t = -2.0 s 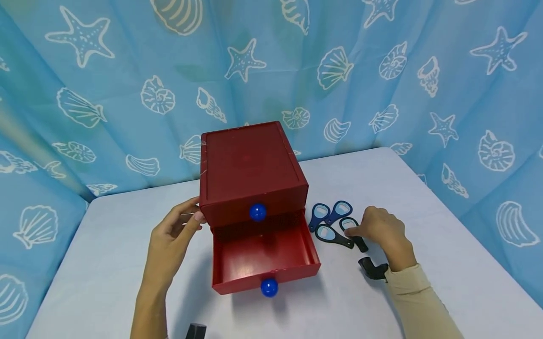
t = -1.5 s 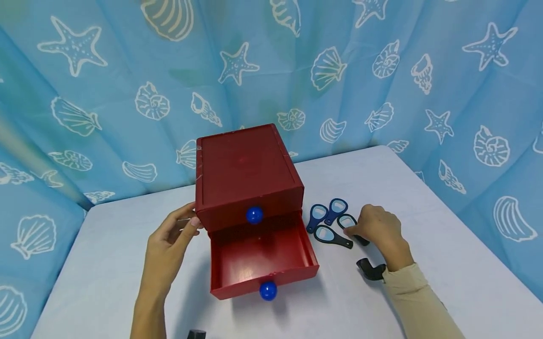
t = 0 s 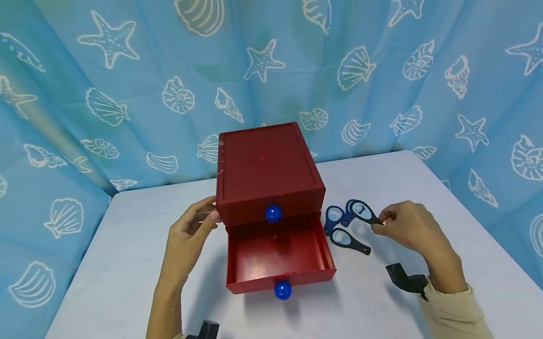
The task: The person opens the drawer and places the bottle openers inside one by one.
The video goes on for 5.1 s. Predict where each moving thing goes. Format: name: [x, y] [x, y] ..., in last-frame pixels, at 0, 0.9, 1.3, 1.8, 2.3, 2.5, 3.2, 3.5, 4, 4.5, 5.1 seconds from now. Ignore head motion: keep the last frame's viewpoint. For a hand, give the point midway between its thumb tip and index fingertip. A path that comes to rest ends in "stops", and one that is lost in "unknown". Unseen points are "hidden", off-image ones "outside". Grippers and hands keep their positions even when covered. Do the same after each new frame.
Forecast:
black bottle opener: [366, 214] [355, 222] [337, 235] [323, 239] [304, 245] [302, 246] [290, 263] stops
right hand: [374, 226] [365, 233] [346, 244] [329, 247] [317, 253] [314, 253] [320, 246] [338, 229] [344, 223] [352, 222] [351, 231]

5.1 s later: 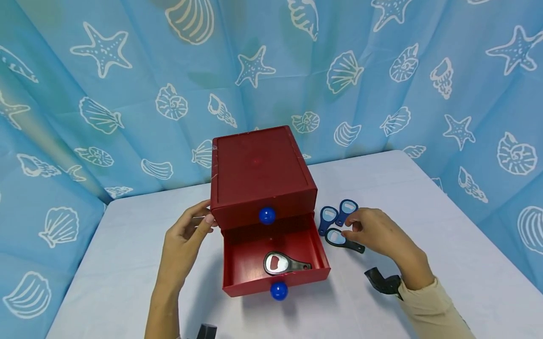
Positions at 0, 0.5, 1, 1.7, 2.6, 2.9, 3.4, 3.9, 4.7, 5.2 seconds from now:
black bottle opener: [343, 240] [343, 240] [342, 241] [341, 236] [340, 225] [339, 224] [340, 227] [331, 234] [314, 242] [304, 246]
right hand: [345, 230] [347, 236] [347, 242] [348, 243] [349, 232] [348, 229] [349, 231] [341, 239] [324, 246] [316, 252]

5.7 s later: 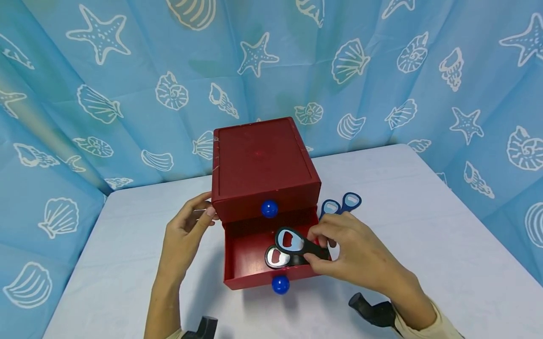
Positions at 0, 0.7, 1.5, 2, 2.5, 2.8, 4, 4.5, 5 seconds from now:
red drawer with blue knob: [277, 253] [277, 253] [278, 253] [278, 252] [278, 252] [280, 251] [274, 235] [273, 232] [272, 230]
right hand: [310, 250] [321, 249] [325, 247] [326, 245] [327, 244] [328, 242] [321, 222] [319, 218] [318, 213]

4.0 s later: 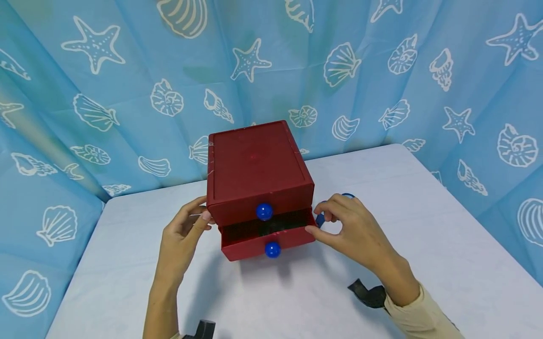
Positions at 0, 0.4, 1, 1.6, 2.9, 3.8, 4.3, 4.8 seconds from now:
right hand: [315, 223] [314, 219] [313, 214] [312, 210] [308, 214] [278, 252] [277, 255] [279, 267]

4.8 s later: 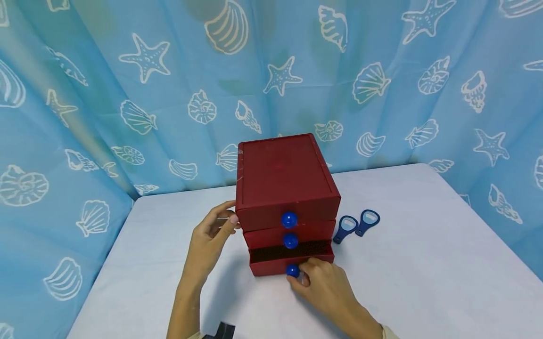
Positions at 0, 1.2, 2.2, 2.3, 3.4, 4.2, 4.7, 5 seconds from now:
blue bottle opener: [367, 221] [367, 221] [367, 221] [367, 221] [367, 221] [377, 220] stops
red drawer with blue knob: [291, 260] [293, 271] [295, 280] stops
right hand: [300, 277] [301, 302] [316, 288] [334, 270] [363, 236] [367, 233] [367, 230] [374, 232]

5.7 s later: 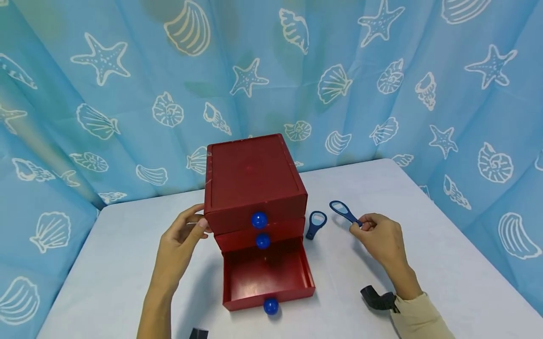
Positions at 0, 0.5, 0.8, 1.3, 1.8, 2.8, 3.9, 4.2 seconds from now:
blue bottle opener: [344, 212] [335, 214] [328, 223] [319, 238] [298, 253] [284, 274] stops
right hand: [358, 224] [353, 225] [349, 231] [339, 241] [320, 254] [306, 259] [313, 236] [311, 241]

